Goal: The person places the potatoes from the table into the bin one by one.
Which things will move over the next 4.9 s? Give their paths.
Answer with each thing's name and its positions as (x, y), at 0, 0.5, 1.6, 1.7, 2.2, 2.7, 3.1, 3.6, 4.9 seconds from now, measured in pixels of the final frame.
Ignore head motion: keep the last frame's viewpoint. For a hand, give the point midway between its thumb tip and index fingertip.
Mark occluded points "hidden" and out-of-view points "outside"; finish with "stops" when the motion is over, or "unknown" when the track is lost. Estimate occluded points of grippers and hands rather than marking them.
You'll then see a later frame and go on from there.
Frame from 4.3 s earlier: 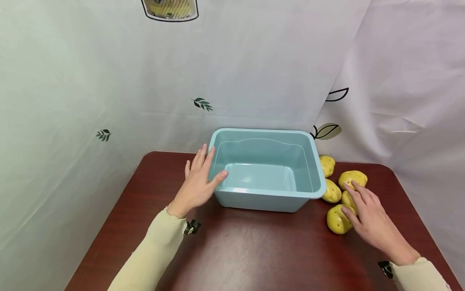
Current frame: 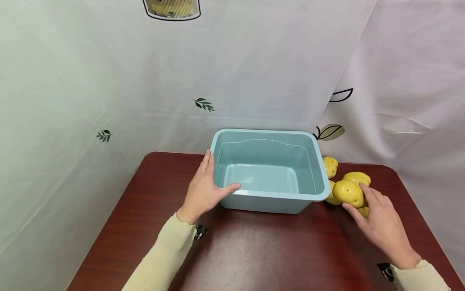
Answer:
yellow potato: (349, 193) (349, 187) (345, 176) (344, 175) (341, 171) (333, 167) (325, 166) (311, 166) (287, 167)
right hand: (354, 196) (355, 188) (349, 177) (349, 177) (346, 173) (338, 170) (330, 170) (315, 169) (289, 170)

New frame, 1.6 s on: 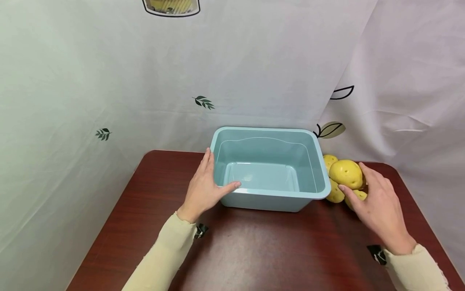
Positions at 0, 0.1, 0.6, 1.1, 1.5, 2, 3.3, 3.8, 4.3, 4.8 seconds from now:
yellow potato: (347, 175) (346, 174) (342, 169) (335, 165) (327, 165) (314, 164) (289, 165) (291, 170) (276, 177) (276, 177)
right hand: (350, 176) (350, 175) (347, 172) (339, 168) (331, 168) (315, 167) (289, 168) (286, 171) (288, 171) (294, 170)

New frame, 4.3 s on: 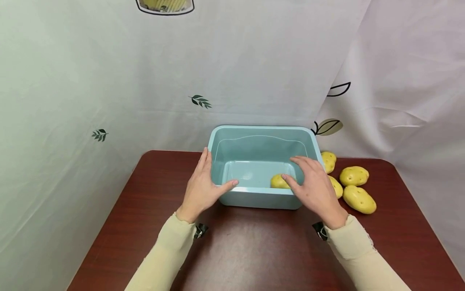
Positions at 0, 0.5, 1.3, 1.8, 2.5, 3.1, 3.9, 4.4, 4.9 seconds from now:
right hand: (285, 169) (292, 168) (316, 165) (331, 164) (334, 170) (330, 178) (328, 183) (325, 183) (326, 186)

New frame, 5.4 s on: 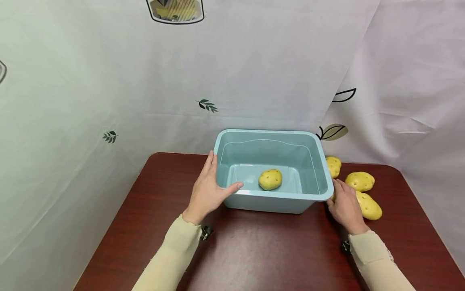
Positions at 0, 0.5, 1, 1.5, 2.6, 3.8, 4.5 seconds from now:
yellow potato: (333, 192) (335, 189) (337, 187) (338, 184) (342, 177) (342, 171) (335, 170)
right hand: (331, 191) (332, 189) (337, 186) (338, 184) (343, 177) (342, 171) (335, 169)

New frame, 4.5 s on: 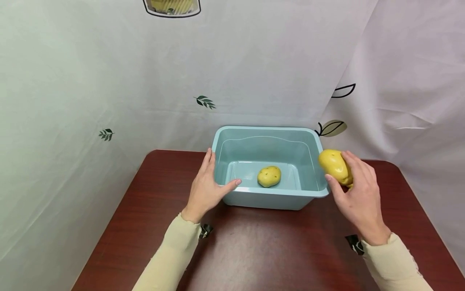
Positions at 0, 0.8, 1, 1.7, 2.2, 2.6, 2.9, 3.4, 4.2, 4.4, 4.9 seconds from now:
yellow potato: (335, 167) (319, 166) (316, 166) (304, 167) (299, 169) (298, 170) (298, 171) (291, 188) stops
right hand: (334, 166) (318, 166) (315, 167) (302, 168) (296, 171) (295, 172) (295, 172) (300, 172) (323, 173) (326, 174) (334, 175)

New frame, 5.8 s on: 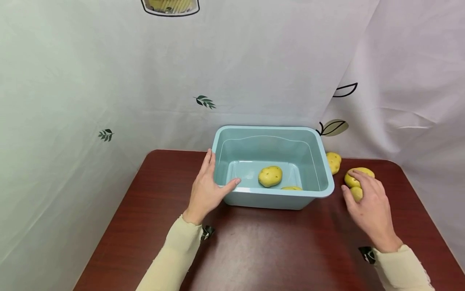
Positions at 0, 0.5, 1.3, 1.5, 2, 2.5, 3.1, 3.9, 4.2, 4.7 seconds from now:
right hand: (347, 182) (356, 185) (361, 193) (361, 194) (362, 197) (361, 199) (363, 201) (363, 202) (364, 200) (362, 197)

